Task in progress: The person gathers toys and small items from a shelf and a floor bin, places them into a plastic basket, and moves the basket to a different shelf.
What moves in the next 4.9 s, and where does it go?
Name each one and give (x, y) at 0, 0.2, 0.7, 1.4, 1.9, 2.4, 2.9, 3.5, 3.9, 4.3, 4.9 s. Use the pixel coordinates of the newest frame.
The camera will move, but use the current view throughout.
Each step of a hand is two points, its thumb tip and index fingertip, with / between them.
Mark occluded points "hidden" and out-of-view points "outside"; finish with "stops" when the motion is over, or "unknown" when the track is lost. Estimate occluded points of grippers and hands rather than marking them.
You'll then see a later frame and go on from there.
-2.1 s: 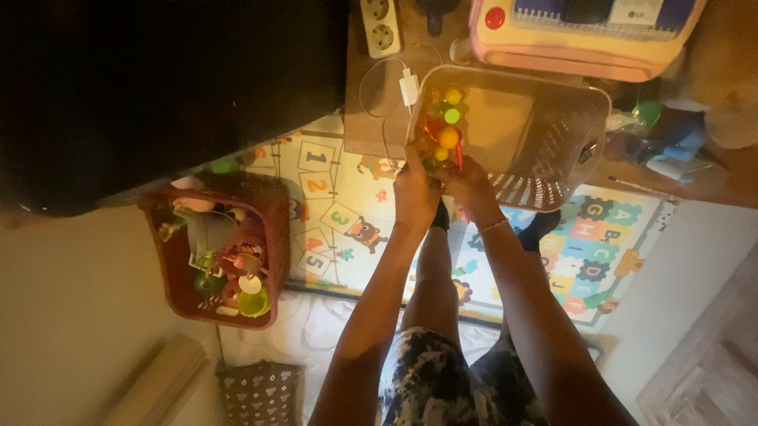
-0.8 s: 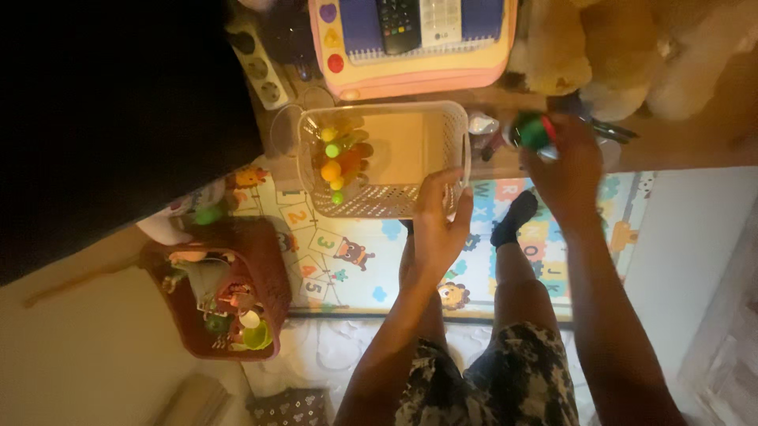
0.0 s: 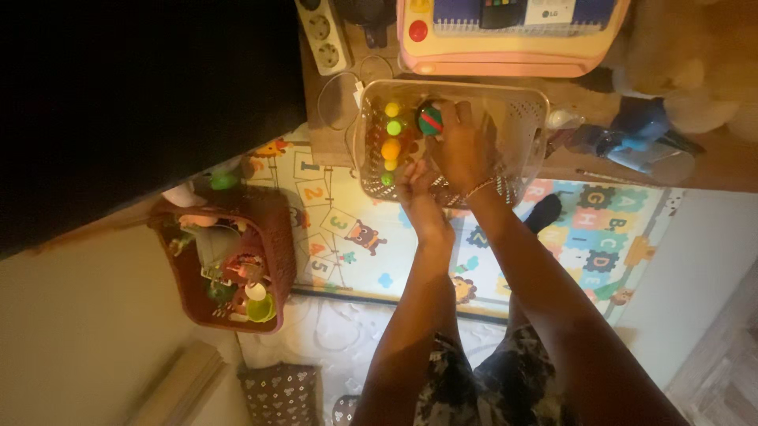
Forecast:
red pencil: (431, 121) (480, 122) (562, 118) (525, 157) (455, 149) (458, 159) (641, 195) (667, 187) (704, 178) (472, 109) (500, 112)
small white bottle: (564, 120) (564, 120) (538, 117) (490, 156) (436, 151) (431, 148) (424, 148) stops
clear plastic cup: (673, 166) (673, 166) (673, 166) (673, 166) (673, 166) (673, 166) (673, 166) (641, 157) (648, 157) (462, 127) (475, 120)
glass holding light blue tubes: (606, 144) (606, 144) (606, 144) (606, 144) (606, 144) (606, 144) (606, 144) (601, 146) (588, 198) (462, 180) (457, 159)
left hand: (428, 174)/(413, 164) (428, 173)/(419, 164) (476, 168)/(466, 157) (422, 186)/(417, 171) (408, 170)/(410, 156) (417, 172)/(420, 155) (505, 191)/(494, 175) (584, 157)/(599, 124) (584, 220)/(580, 183) (457, 189)/(449, 163) (453, 179)/(448, 146)
right hand: (428, 138)/(437, 104) (463, 130)/(474, 103) (533, 138)/(555, 104) (472, 164)/(496, 146) (417, 149)/(445, 134) (425, 160)/(456, 141) (589, 198)/(605, 183) (652, 172)/(653, 178) (672, 174)/(676, 172) (488, 124)/(491, 133) (490, 118)/(493, 101)

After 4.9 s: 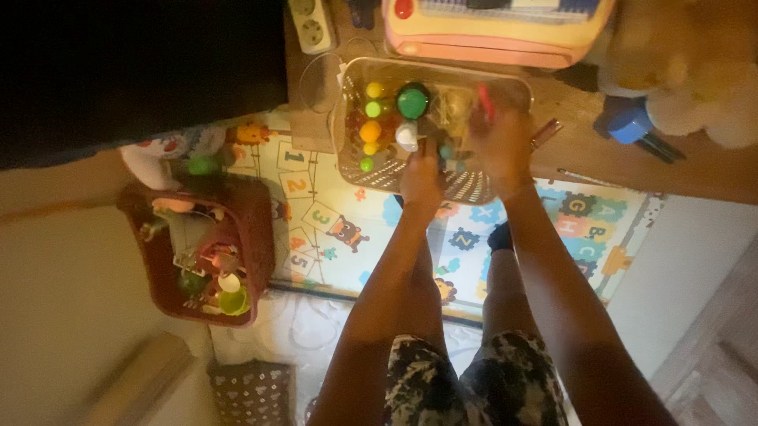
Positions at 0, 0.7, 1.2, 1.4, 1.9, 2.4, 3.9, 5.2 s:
red pencil: (486, 103) (445, 135) (639, 156) (677, 164) (623, 146) (655, 192) (472, 107) (485, 116)
clear plastic cup: (459, 109) (463, 152) (471, 161) stops
blue pencil cup with dark pencils: (628, 122) (628, 122) (628, 122) (628, 122) (610, 133) (604, 152) (466, 110) (473, 116)
left hand: (436, 174)/(433, 140) (426, 165)/(425, 136) (494, 177)/(490, 160) (617, 168)/(623, 137) (606, 146)/(620, 108) (592, 175)/(586, 126) (476, 120)/(462, 96) (471, 127)/(460, 106)
right hand: (475, 109)/(479, 92) (461, 145)/(466, 142) (586, 154)/(598, 137) (655, 165)/(678, 158) (613, 161)/(636, 147) (656, 212)/(640, 208) (505, 105)/(508, 102) (518, 112)/(506, 109)

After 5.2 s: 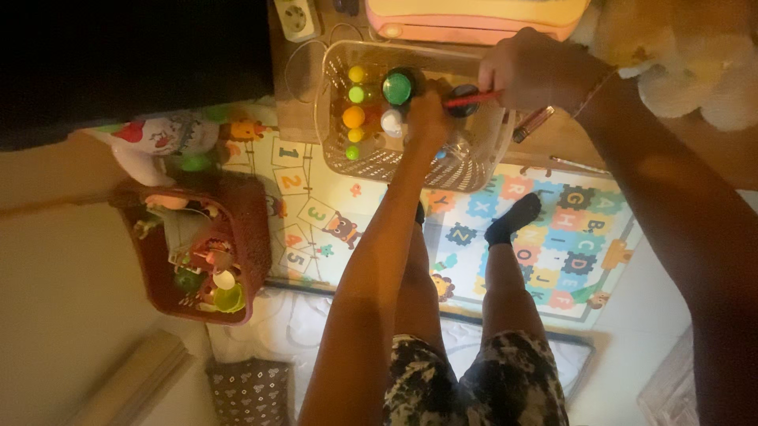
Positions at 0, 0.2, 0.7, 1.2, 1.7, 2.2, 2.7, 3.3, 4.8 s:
red pencil: (471, 99) (464, 106) (497, 59) (487, 93) (479, 95) stops
thin white patterned pencil: (578, 164) (578, 164) (578, 164) (578, 164) (580, 161) (578, 129) (494, 71) (479, 88) (479, 88)
purple-red lighter: (533, 123) (533, 123) (533, 123) (533, 123) (533, 123) (531, 119) (519, 137) (496, 170) hidden
left hand: (459, 113)/(448, 91) (457, 111)/(448, 90) (450, 106)/(445, 87) (449, 103)/(447, 86) (551, 158)/(565, 125) (527, 133)/(528, 114) (541, 191)/(542, 172) (501, 196)/(492, 159) (424, 163)/(413, 155)
right hand: (504, 93)/(492, 91) (483, 101)/(480, 90) (479, 88)/(491, 72) (492, 96)/(496, 88) (581, 170)/(587, 158) (581, 146)/(580, 135) (463, 109)/(460, 92) (521, 156)/(502, 142) (470, 135)/(470, 139)

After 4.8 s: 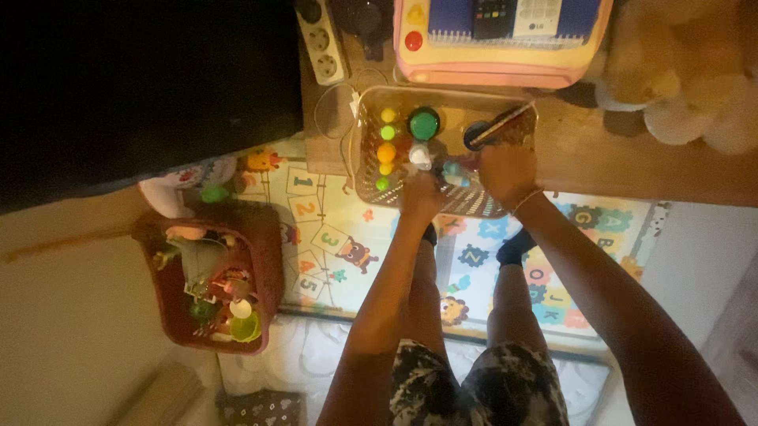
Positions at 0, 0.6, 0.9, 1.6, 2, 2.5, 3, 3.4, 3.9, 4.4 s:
clear plastic cup: (481, 173) (478, 148) (455, 151) (445, 157) stops
glass holding light blue tubes: (451, 174) (458, 177) (464, 179) (481, 168) stops
purple-red lighter: hidden (497, 139) (467, 137) (515, 150) (543, 157) (532, 162) (640, 242) (716, 272) (549, 179) (540, 156)
left hand: (443, 189)/(432, 181) (453, 182)/(447, 173) (460, 181)/(451, 175) (362, 169)/(354, 162) (365, 142)/(360, 148) (359, 146)/(351, 139) (529, 209)/(518, 180) (704, 245)/(710, 228) (379, 162)/(353, 140) (360, 141)/(368, 146)
right hand: (488, 162)/(487, 166) (500, 143)/(500, 133) (460, 140)/(470, 138) (526, 145)/(544, 141) (529, 152)/(527, 155) (522, 156)/(522, 170) (621, 220)/(607, 235) (693, 254)/(670, 263) (537, 170)/(538, 171) (522, 148)/(522, 165)

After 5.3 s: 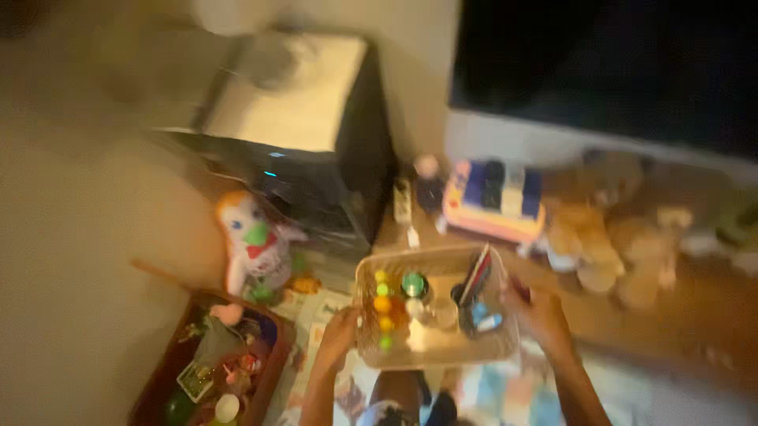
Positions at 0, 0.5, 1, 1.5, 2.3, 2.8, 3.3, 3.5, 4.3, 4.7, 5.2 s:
beige perforated plastic basket: (435, 305) (309, 293) (122, 218) (99, 97) (169, 66) (172, 66) (146, 70) (112, 66) hidden hidden hidden
purple-red lighter: (519, 291) (399, 229) (221, 160) hidden hidden hidden (206, 46) (245, 105) (413, 352) outside (715, 386)
left hand: (357, 309)/(365, 310) (212, 323)/(232, 326) (29, 244)/(52, 252) (37, 110)/(40, 118) (135, 46)/(136, 45) (140, 55)/(140, 54) (123, 60)/(123, 57) (89, 86)/(90, 80) (345, 306)/(352, 304) (557, 385)/(563, 379) (663, 358)/(668, 340)
right hand: (504, 289)/(504, 282) (386, 241)/(402, 244) (205, 174)/(230, 189) (164, 62)/(187, 73) (208, 44)/(224, 54) (207, 55)/(221, 62) (200, 58)/(212, 64) (206, 94)/(213, 100) (408, 341)/(403, 344) outside (709, 385)/(722, 381)

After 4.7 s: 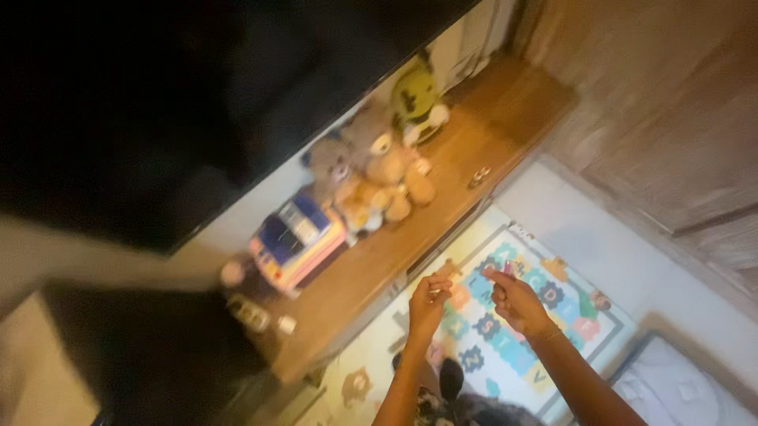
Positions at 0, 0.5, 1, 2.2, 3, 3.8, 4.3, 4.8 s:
purple-red lighter: (503, 272) (500, 184) hidden outside outside hidden hidden hidden
pair of tiny white-capped bottles: (478, 178) (478, 178) (485, 176) outside outside outside outside outside
left hand: (445, 291)/(444, 283) (474, 200)/(465, 188) (482, 184)/(478, 189) outside outside outside outside outside
right hand: (490, 272)/(496, 281) (498, 188)/(500, 179) (492, 173)/(490, 177) outside outside outside outside outside

